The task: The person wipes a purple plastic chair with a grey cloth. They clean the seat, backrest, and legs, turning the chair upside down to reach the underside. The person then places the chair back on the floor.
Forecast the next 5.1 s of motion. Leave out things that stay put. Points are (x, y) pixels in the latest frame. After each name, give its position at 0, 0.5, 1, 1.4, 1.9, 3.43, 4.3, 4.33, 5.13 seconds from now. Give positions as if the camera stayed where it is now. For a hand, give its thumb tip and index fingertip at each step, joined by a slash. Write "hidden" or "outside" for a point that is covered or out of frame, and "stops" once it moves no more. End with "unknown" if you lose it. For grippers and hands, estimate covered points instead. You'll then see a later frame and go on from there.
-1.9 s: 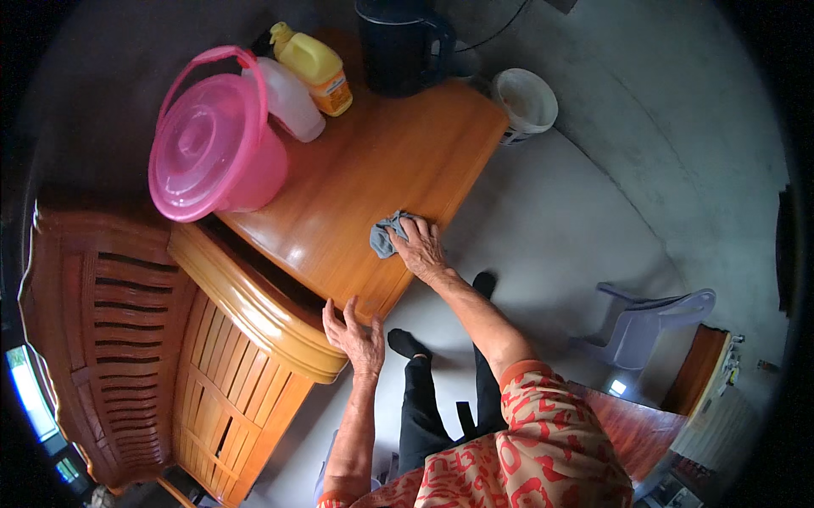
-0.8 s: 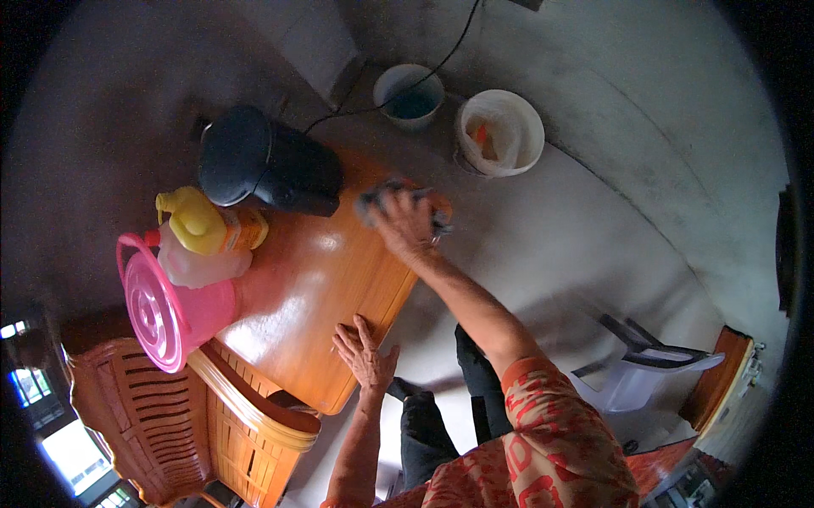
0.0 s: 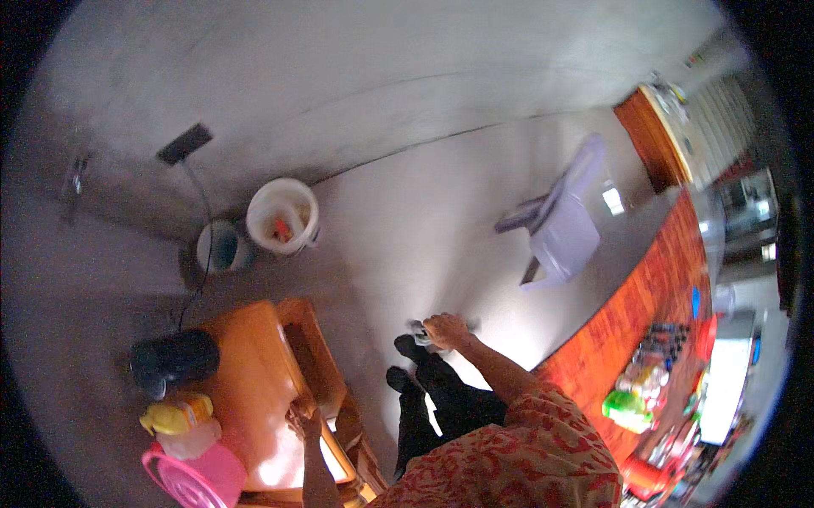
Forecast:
grey cloth: (422, 333) (480, 301) (542, 250) (591, 228) (578, 153) (578, 188) (570, 169) (568, 172) (591, 146)
purple plastic chair: (562, 226) (562, 226) (562, 226) (562, 226) (562, 226) (560, 194) (562, 189) (562, 190) (567, 198)
left hand: (320, 411)/(290, 399) (452, 331)/(433, 298) (543, 262)/(537, 250) (547, 169)/(537, 163) (562, 152)/(555, 159) (575, 155)/(583, 142) (580, 148)/(588, 137) (580, 149)/(588, 138) (591, 142)/(591, 140)
right hand: (429, 331)/(429, 324) (489, 297)/(489, 291) (553, 248)/(553, 238) (598, 225)/(599, 222) (573, 155)/(583, 151) (571, 189)/(585, 192) (569, 170)/(570, 171) (566, 173)/(567, 175) (586, 150)/(592, 144)

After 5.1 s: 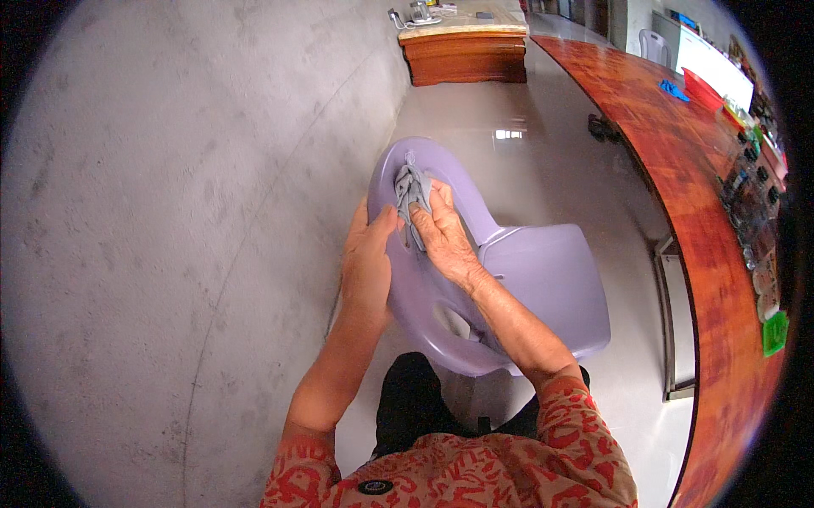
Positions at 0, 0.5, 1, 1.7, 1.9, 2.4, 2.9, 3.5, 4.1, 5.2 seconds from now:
grey cloth: (411, 194) (390, 268) (376, 316) (406, 317) (403, 322) (408, 315) (351, 224) (379, 180) (443, 203) (445, 207)
purple plastic chair: (490, 273) (486, 267) (464, 266) (470, 259) (467, 262) (465, 268) stops
left hand: (389, 211)/(393, 196) (389, 192)/(393, 180) (359, 194)/(369, 170) (357, 185)/(370, 159) (356, 187)/(371, 163) (347, 210)/(358, 196) (325, 213)/(347, 207) (337, 215)/(343, 199) (346, 225)/(342, 201) (345, 223)/(340, 199)
right hand: (414, 212)/(409, 187) (404, 303)/(397, 254) (384, 340)/(374, 301) (405, 333)/(411, 307) (404, 334)/(410, 312) (406, 330)/(415, 306) (353, 247)/(362, 208) (376, 200)/(383, 167) (437, 216)/(456, 197) (433, 223)/(456, 205)

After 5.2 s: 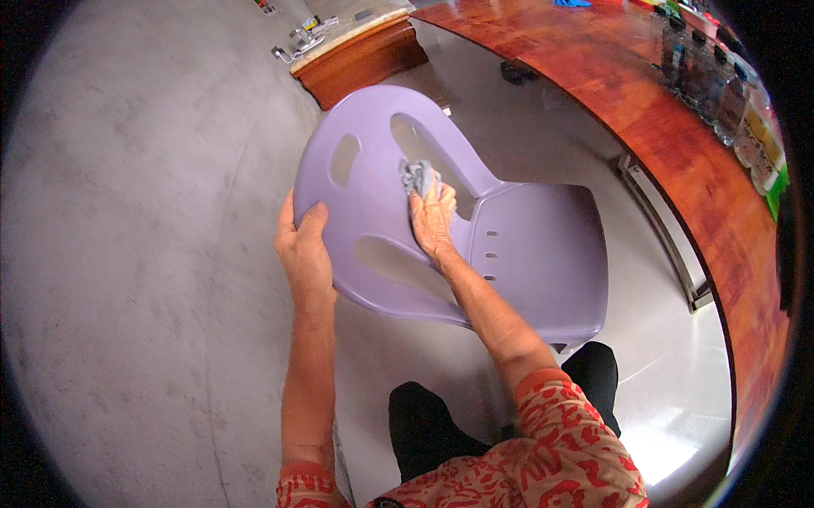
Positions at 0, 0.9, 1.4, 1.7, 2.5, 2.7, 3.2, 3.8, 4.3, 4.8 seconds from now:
grey cloth: (418, 178) (350, 192) (376, 272) (454, 298) (448, 288) (463, 296) (469, 305) (362, 226) (445, 289) (504, 296)
left hand: (318, 205)/(307, 185) (308, 190)/(320, 177) (306, 181)/(345, 171) (307, 181)/(336, 169) (335, 198)/(338, 176) (335, 201)/(339, 177) (331, 196)/(336, 183) (304, 189)/(338, 175) (309, 184)/(343, 174) (399, 279)/(394, 265)
right hand: (411, 197)/(429, 172) (356, 216)/(350, 188) (411, 307)/(379, 284) (460, 329)/(448, 310) (444, 321)/(452, 280) (462, 327)/(464, 285) (470, 330)/(468, 296) (361, 263)/(365, 225) (445, 306)/(447, 287) (503, 323)/(498, 296)

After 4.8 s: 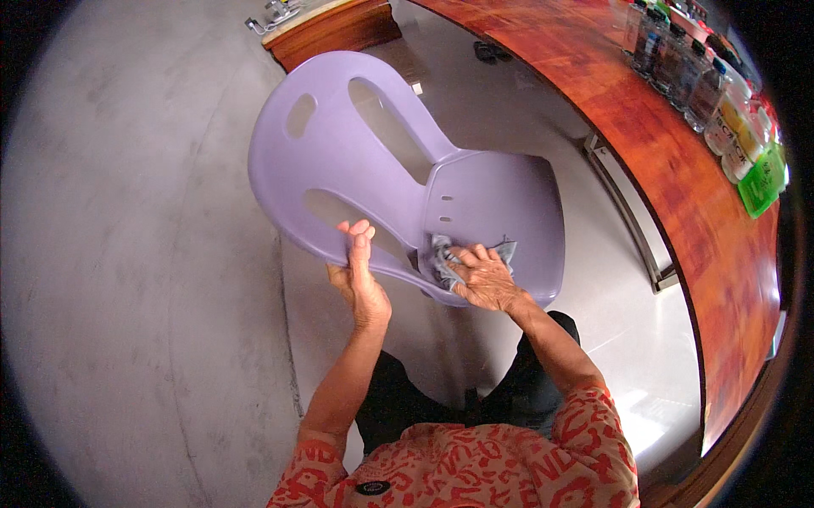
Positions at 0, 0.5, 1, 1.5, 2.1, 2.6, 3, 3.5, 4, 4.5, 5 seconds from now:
grey cloth: (455, 260) (450, 193) (430, 224) (472, 252) (472, 238) (456, 225) (436, 191) (451, 283) (505, 200) (555, 208) (547, 308)
purple plastic chair: (417, 197) (408, 190) (402, 190) (404, 204) (399, 211) (394, 211) (389, 218) (398, 211) stops
left hand: (344, 236)/(341, 224) (357, 244)/(361, 244) (364, 236)/(365, 235) (322, 259)/(319, 243) (395, 273)/(382, 270) (393, 287)/(385, 282) (396, 295)/(385, 284) (392, 285)/(382, 274) (383, 289)/(372, 280) (387, 285)/(378, 272) (393, 288)/(383, 273)
right hand: (454, 288)/(450, 261) (450, 208)/(449, 181) (427, 244)/(420, 216) (475, 266)/(461, 245) (466, 259)/(462, 229) (459, 239)/(450, 217) (432, 202)/(430, 179) (454, 302)/(443, 275) (512, 215)/(506, 192) (552, 212)/(547, 215) (537, 316)/(547, 307)

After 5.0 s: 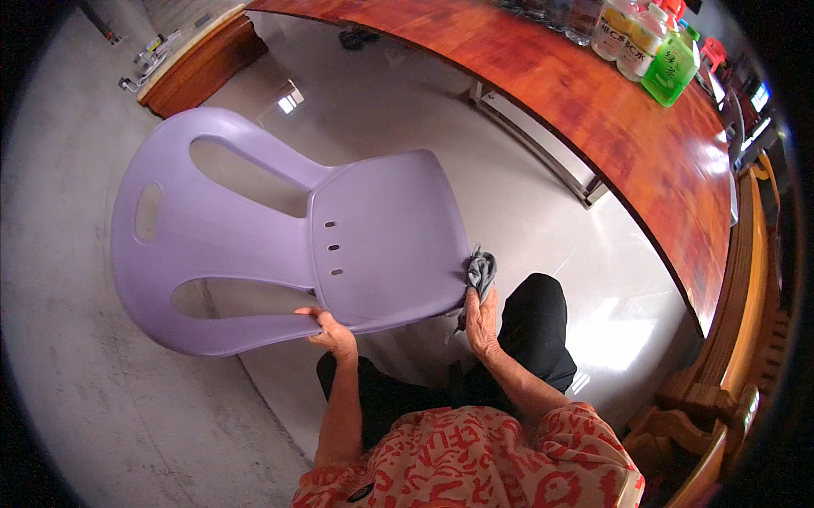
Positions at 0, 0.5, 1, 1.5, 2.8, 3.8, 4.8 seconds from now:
grey cloth: (480, 273) (445, 167) (410, 225) (342, 244) (406, 304) (421, 283) (419, 264)
purple plastic chair: (299, 244) (298, 247) (299, 244) (295, 249) (302, 242) (299, 240) (281, 255)
left hand: (322, 313)/(308, 303) (319, 320)/(299, 313) (321, 313)/(299, 309) (331, 314)/(314, 308) (336, 317)/(320, 307) (332, 321)/(317, 309) (270, 323)/(260, 301)
right hand: (473, 286)/(480, 271) (444, 182)/(453, 163) (417, 254)/(409, 241) (350, 271)/(333, 250) (419, 335)/(404, 324) (445, 293)/(425, 276) (422, 295)/(445, 257)

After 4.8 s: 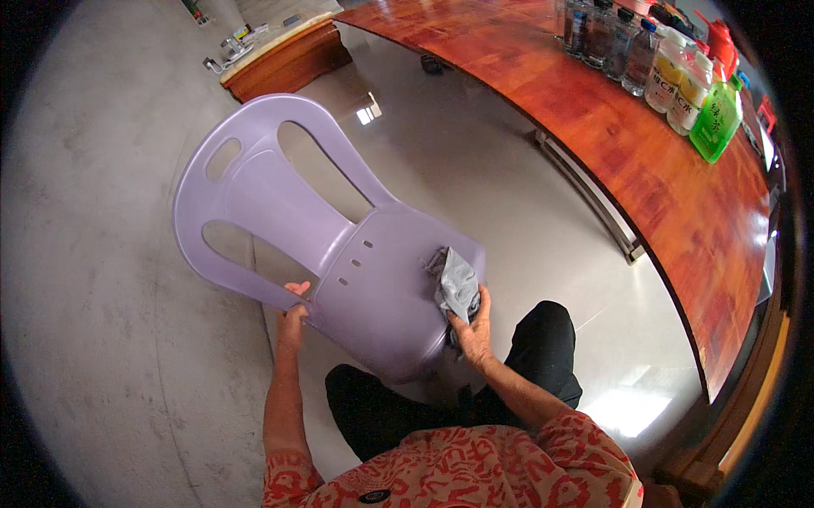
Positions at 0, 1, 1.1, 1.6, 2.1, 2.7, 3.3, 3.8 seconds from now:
grey cloth: (455, 286) (446, 240) (431, 229) (413, 217) (478, 258) (484, 269) (478, 281) (481, 293)
left hand: (305, 309)/(301, 288) (427, 322)/(404, 291) (427, 323)/(406, 291) (429, 320)/(406, 287) (429, 321)/(406, 287) (421, 319)/(399, 286) stops
right hand: (452, 315)/(480, 284) (451, 237)/(447, 236) (436, 224)/(426, 220) (414, 216)/(421, 213) (481, 256)/(476, 262) (481, 277)/(477, 274) (482, 283)/(480, 285) (483, 290)/(479, 294)

